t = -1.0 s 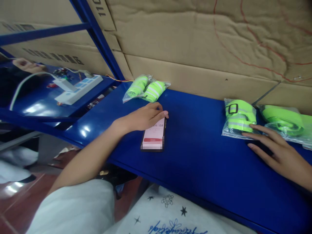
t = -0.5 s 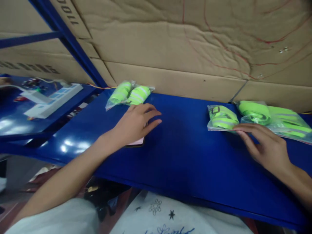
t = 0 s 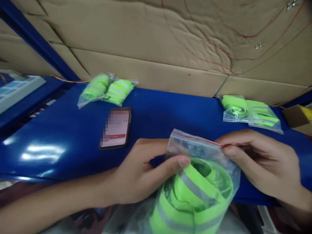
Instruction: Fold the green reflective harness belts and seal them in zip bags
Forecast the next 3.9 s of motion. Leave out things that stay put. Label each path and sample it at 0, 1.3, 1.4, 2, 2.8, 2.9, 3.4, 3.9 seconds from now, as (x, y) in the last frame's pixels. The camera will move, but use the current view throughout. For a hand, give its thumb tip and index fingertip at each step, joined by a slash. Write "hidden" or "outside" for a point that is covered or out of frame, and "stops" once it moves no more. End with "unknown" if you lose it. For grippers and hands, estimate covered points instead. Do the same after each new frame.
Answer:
zip bag containing a rolled green reflective belt: (195, 192) (180, 172) (181, 172) (194, 150) (202, 114) (181, 109) (134, 96) (138, 96)
left hand: (187, 157)/(189, 161) (180, 133)/(179, 145) (179, 131)/(181, 143) (188, 154)/(185, 130) (178, 140)/(175, 140) (183, 152)/(182, 153) (185, 172)/(187, 170) (182, 171)/(186, 172)
right hand: (218, 149)/(212, 144) (197, 136)/(203, 145) (197, 133)/(201, 141) (215, 115)/(211, 128) (197, 122)/(200, 108) (187, 113)/(185, 102) (144, 95)/(135, 91) (184, 99)/(172, 86)

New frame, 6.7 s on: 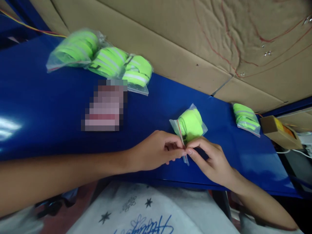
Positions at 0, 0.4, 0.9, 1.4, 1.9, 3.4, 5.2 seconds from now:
clear plastic zip bag: (189, 127) (187, 127) (187, 127) (188, 128) (188, 128) (202, 121) (223, 103)
green reflective harness belt with black buckle: (191, 124) (189, 124) (189, 124) (190, 127) (190, 124) (194, 122) (242, 112)
left hand: (189, 152)/(182, 158) (186, 151)/(182, 158) (186, 147)/(179, 156) (185, 151)/(181, 160) (183, 146)/(175, 154) (183, 126)/(177, 129) (177, 93)/(170, 90)
right hand: (188, 152)/(188, 153) (185, 153)/(182, 145) (185, 151)/(183, 149) (188, 153)/(191, 155) (196, 140)/(201, 133) (217, 129)/(213, 116) (239, 121)/(250, 108)

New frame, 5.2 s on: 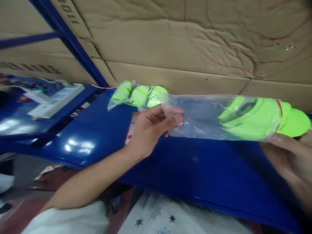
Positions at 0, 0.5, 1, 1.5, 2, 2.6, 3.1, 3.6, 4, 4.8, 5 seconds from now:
clear plastic zip bag: (224, 118) (126, 52) (132, 83) (136, 87) stops
green reflective harness belt with black buckle: (263, 119) (220, 131) (216, 133) (214, 132) (208, 135) (200, 142) (200, 145) (195, 146) (197, 147) (191, 133) (198, 136)
left hand: (182, 115)/(178, 112) (142, 86)/(136, 74) (117, 99)/(128, 94) (124, 101)/(136, 93) (176, 139)/(195, 133) (192, 158)/(202, 134) (189, 147)/(195, 131) (185, 132)/(187, 120) (189, 148)/(199, 134) (179, 120)/(179, 112) (183, 124)/(185, 118)
right hand: (260, 130)/(272, 113) (219, 136)/(220, 124) (216, 139)/(218, 128) (214, 137)/(217, 128) (207, 145)/(216, 132) (210, 148)/(205, 133) (217, 166)/(212, 162) (217, 164)/(217, 167) (218, 161)/(212, 164) (215, 155)/(203, 148) (225, 145)/(212, 137)

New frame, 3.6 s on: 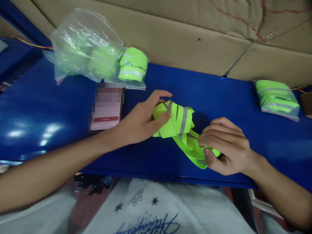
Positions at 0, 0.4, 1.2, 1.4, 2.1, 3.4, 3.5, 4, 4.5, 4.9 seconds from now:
green reflective harness belt with black buckle: (180, 128) (182, 129) (176, 114) (184, 116) (191, 118) (191, 117) (190, 118) (189, 119) (192, 117) (192, 118)
left hand: (168, 112)/(172, 96) (173, 130)/(186, 114) (161, 97)/(161, 86) (165, 102)/(168, 93) (170, 129)/(192, 111) (162, 109)/(168, 97) (167, 116)/(168, 96) (142, 89)/(156, 73) (157, 107)/(153, 96) (162, 97)/(161, 82)
right hand: (203, 146)/(203, 150) (205, 144)/(198, 146) (201, 137)/(189, 130) (213, 126)/(200, 117) (199, 135)/(183, 123) (200, 137)/(192, 134) (200, 138)/(196, 137) (193, 142)/(195, 127) (210, 128)/(213, 131) (195, 137)/(191, 118)

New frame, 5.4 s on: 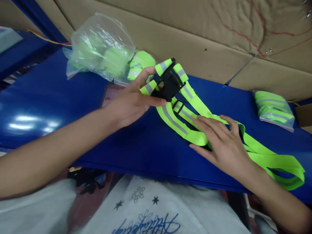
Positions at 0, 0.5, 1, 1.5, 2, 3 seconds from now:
green reflective harness belt with black buckle: (195, 116) (200, 127) (202, 128) (198, 128) (200, 123) (200, 128)
left hand: (164, 101)/(164, 73) (179, 139)/(194, 124) (181, 136)/(184, 137) (180, 131)/(181, 132) (184, 136)/(181, 122) (182, 144)/(182, 140)
right hand: (193, 143)/(193, 121) (197, 145)/(197, 142) (209, 130)/(213, 140) (204, 135)/(207, 136) (202, 152)/(193, 129) (194, 154)/(192, 141)

